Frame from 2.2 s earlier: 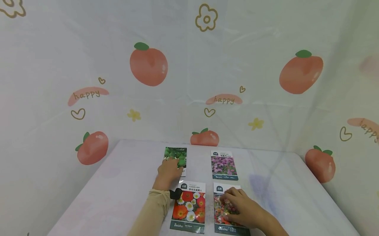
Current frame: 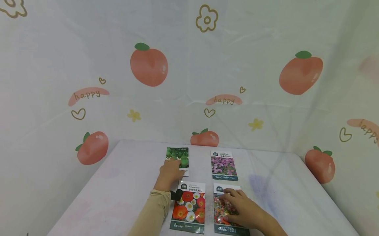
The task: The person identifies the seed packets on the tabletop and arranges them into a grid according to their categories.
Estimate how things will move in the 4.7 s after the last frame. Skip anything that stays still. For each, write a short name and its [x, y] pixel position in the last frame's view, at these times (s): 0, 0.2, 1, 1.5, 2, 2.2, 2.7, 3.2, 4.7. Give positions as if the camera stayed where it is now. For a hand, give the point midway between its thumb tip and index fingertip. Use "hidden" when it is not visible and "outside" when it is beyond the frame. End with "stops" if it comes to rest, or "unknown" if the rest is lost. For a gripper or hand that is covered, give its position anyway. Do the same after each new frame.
green leafy herb seed packet: [177, 161] [178, 161] [179, 161] [180, 161] [182, 162] [182, 162] [184, 162] [188, 162] [193, 163]
left hand: [180, 168] [181, 168] [182, 168] [183, 168] [184, 169] [185, 169] [186, 169] [190, 170] [196, 172]

